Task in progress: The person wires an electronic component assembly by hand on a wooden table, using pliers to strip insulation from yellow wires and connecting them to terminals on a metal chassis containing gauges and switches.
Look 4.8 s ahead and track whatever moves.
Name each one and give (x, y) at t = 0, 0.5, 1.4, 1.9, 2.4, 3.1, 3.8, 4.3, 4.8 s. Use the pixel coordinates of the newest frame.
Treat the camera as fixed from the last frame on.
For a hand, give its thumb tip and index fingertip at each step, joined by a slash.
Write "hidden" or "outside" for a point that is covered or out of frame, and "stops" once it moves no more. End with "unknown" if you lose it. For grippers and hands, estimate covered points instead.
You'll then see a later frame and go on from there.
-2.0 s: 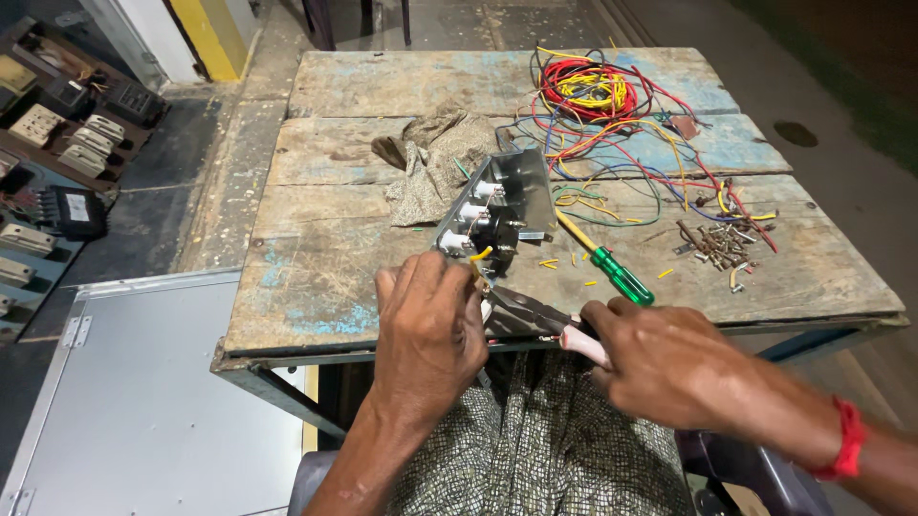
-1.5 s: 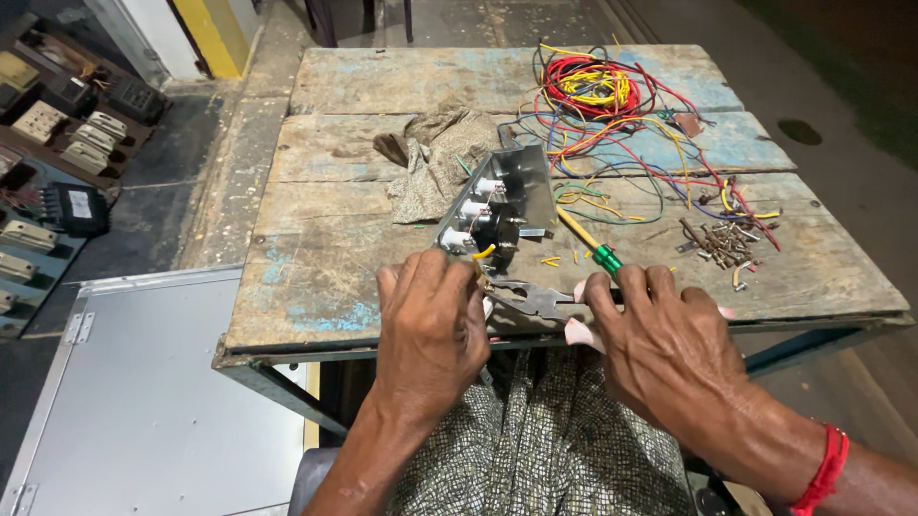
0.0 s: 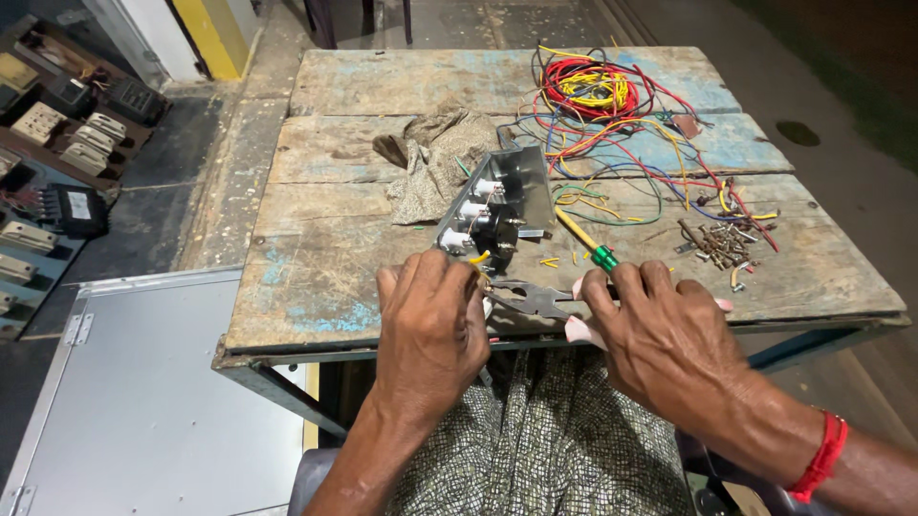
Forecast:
pink-handled pliers: (561, 305) (561, 307) (577, 307) (647, 241) (659, 257) stops
metal chassis with gauges: (495, 228) (495, 228) (497, 231) (486, 234) (476, 237) (477, 235) (476, 241) stops
long yellow lead wire: (480, 258) (479, 260) (478, 262) (530, 208) (523, 209) (513, 196) (433, 216) (438, 221) (425, 232)
left hand: (476, 295)/(474, 277) (476, 293)/(472, 279) (478, 295)/(475, 282) (464, 290)/(449, 244) (448, 297)/(435, 249) (456, 304)/(444, 254) (450, 303)/(424, 233) (454, 262)/(445, 251) (428, 251)/(423, 249)
right hand: (603, 323)/(597, 278) (613, 347)/(595, 292) (607, 360)/(607, 308) (647, 267)/(677, 244) (484, 286)/(494, 286) (484, 252)/(487, 242) (462, 275)/(467, 265) (463, 280)/(460, 264) (453, 289)/(461, 262)

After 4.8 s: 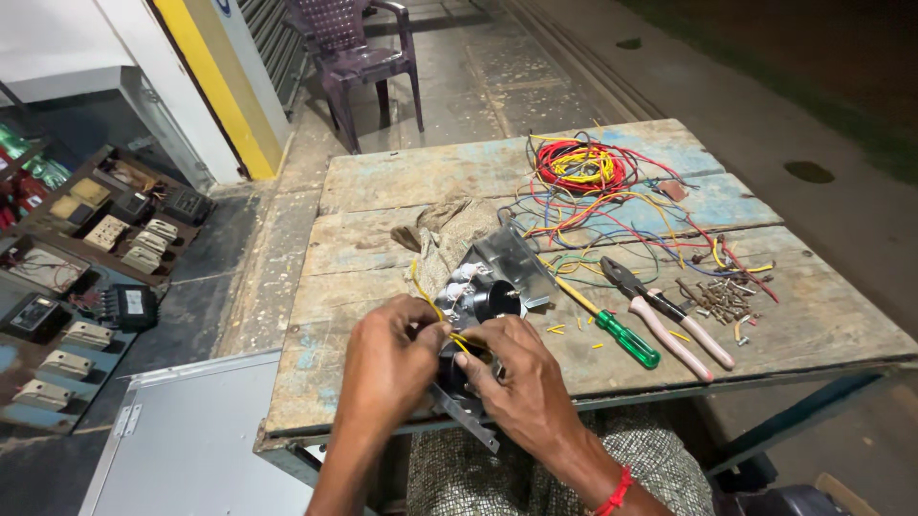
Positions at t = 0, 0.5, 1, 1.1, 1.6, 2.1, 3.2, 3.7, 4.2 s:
metal chassis with gauges: (480, 315) (455, 334) stops
long yellow lead wire: (435, 310) (393, 321) (414, 307) (416, 306) (418, 309) (429, 297) (436, 293) stops
left hand: (438, 326)/(434, 324) (403, 325)/(402, 336) (415, 309)/(420, 311) (415, 308)/(420, 308) (418, 314)/(426, 316) (433, 302)/(436, 303) (436, 305)/(443, 296) stops
right hand: (463, 359)/(468, 334) (450, 362)/(453, 338) stops

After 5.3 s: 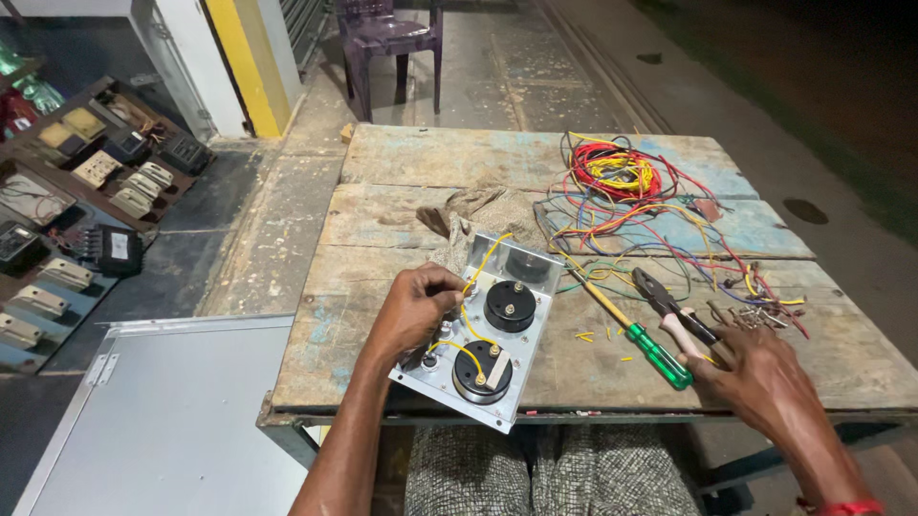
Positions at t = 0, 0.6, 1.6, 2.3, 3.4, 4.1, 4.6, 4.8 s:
pink-handled pliers: (680, 322) (724, 285) (527, 333) (512, 327) stops
long yellow lead wire: (466, 290) (466, 294) (464, 297) (462, 302) stops
right hand: (689, 364)/(716, 340) (740, 325)/(703, 309) (554, 386)/(549, 352) (542, 376)/(546, 348) (525, 369)/(541, 355) (518, 368)/(538, 379) (520, 370)/(536, 376) (519, 369)/(533, 355)

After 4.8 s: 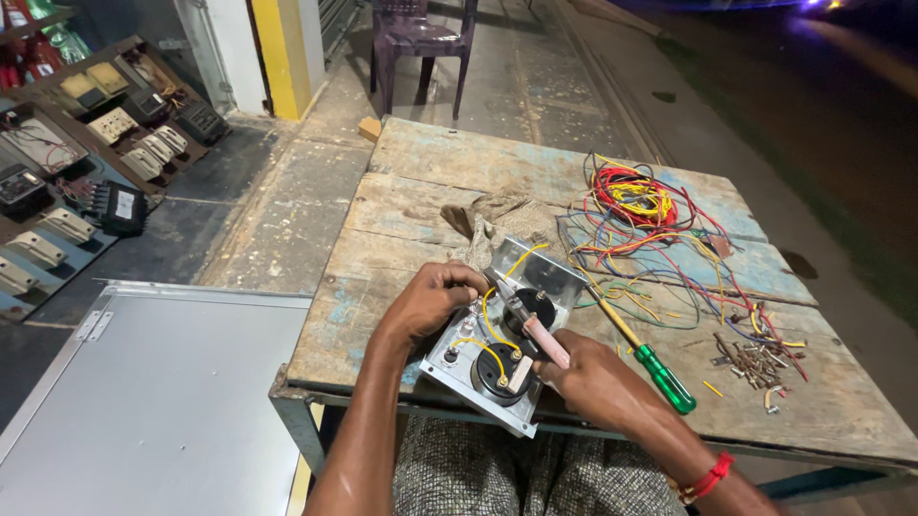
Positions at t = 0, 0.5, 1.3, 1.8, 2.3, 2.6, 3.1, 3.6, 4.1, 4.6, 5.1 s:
pink-handled pliers: (532, 327) (533, 325) (536, 331) (550, 336) (620, 370) (615, 388) (641, 416) (640, 446) (687, 471) (671, 460) (669, 460)
long yellow lead wire: (485, 302) (486, 305) (486, 313) (506, 314) stops
short yellow wire piece: hidden hidden (519, 258) (504, 222) (552, 290) (556, 353) (612, 388) (664, 411) (713, 433) hidden hidden
left hand: (475, 297)/(486, 295) (484, 267)/(490, 267) (504, 279)/(502, 276) (507, 246)/(506, 250) (537, 322)/(553, 293) (547, 388)/(561, 344) (597, 419)/(619, 396) (656, 423)/(661, 415) (695, 440)/(699, 452) (689, 442)/(702, 433) (680, 423)/(677, 427)
right hand: (537, 367)/(549, 357) (539, 367)/(554, 357) (539, 364)/(554, 336) (565, 371)/(568, 339) (606, 407)/(606, 382) (610, 426)/(614, 357) (665, 446)/(662, 374) (634, 503)/(632, 425) (683, 513)/(693, 437) (663, 514)/(657, 439) (665, 514)/(665, 429)

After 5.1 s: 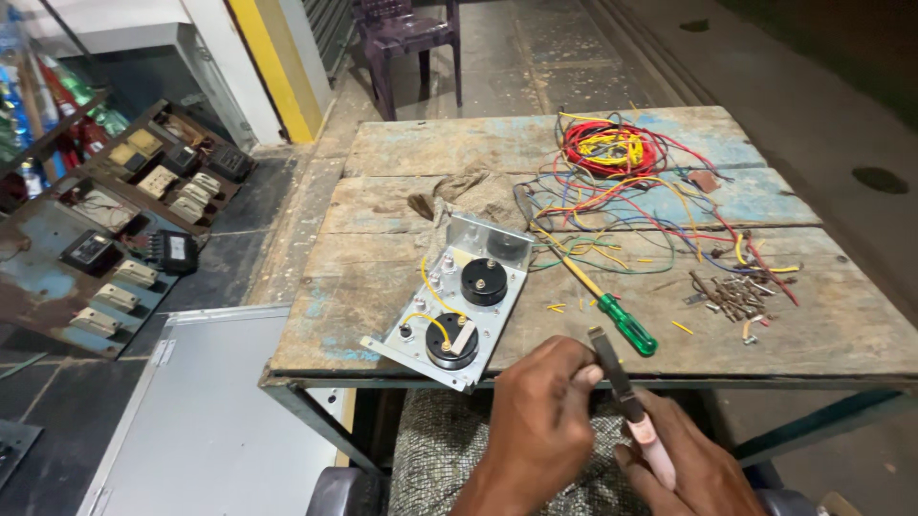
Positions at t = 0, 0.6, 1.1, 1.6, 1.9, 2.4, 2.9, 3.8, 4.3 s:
pink-handled pliers: (633, 410) (634, 417) (625, 419) (664, 410) (639, 421) (641, 458) (733, 461) (711, 427) (649, 419)
short yellow wire piece: hidden hidden (603, 367) (616, 359) (580, 380) (597, 358) (609, 414) (566, 345) (574, 343)
left hand: (590, 371)/(589, 375) (601, 379)/(598, 382) (593, 387)/(594, 374) (606, 380)/(608, 328) (606, 373)/(619, 353) (599, 364)/(615, 386) (603, 371)/(611, 405) (553, 339)/(581, 335) (565, 355)/(578, 338)
right hand: (632, 463)/(627, 380) (635, 471)/(622, 398) (617, 477)/(604, 418) (694, 333)/(620, 316) (661, 344)/(606, 328) (630, 361)/(611, 396) (768, 324)/(733, 386) (705, 391)/(680, 387) (638, 490)/(606, 421)

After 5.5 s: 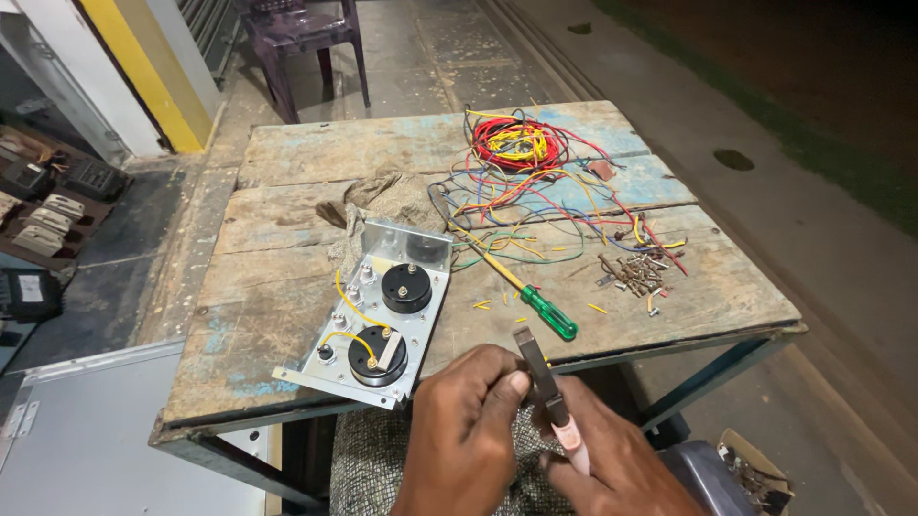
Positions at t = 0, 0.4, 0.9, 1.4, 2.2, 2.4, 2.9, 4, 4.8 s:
pink-handled pliers: (556, 411) (563, 413) (566, 412) (565, 414) (599, 415) (588, 425) (581, 432) hidden (516, 334)
short yellow wire piece: hidden hidden hidden hidden (555, 349) (540, 357) (546, 375) hidden (435, 374)
left hand: (516, 378)/(523, 380) (519, 388)/(518, 381) (521, 396)/(524, 378) (521, 403)/(523, 392) (533, 368)/(518, 349) (537, 366)/(553, 352) (528, 369)/(541, 371) (554, 459)/(553, 470) (411, 345)/(426, 355)
right hand: (557, 465)/(538, 371) (560, 467)/(539, 400) (567, 472)/(541, 393) (554, 466)/(533, 383) (616, 351)/(567, 336) (590, 358)/(555, 338) (578, 360)/(551, 368) (587, 410)/(608, 420) (470, 232)/(499, 235)

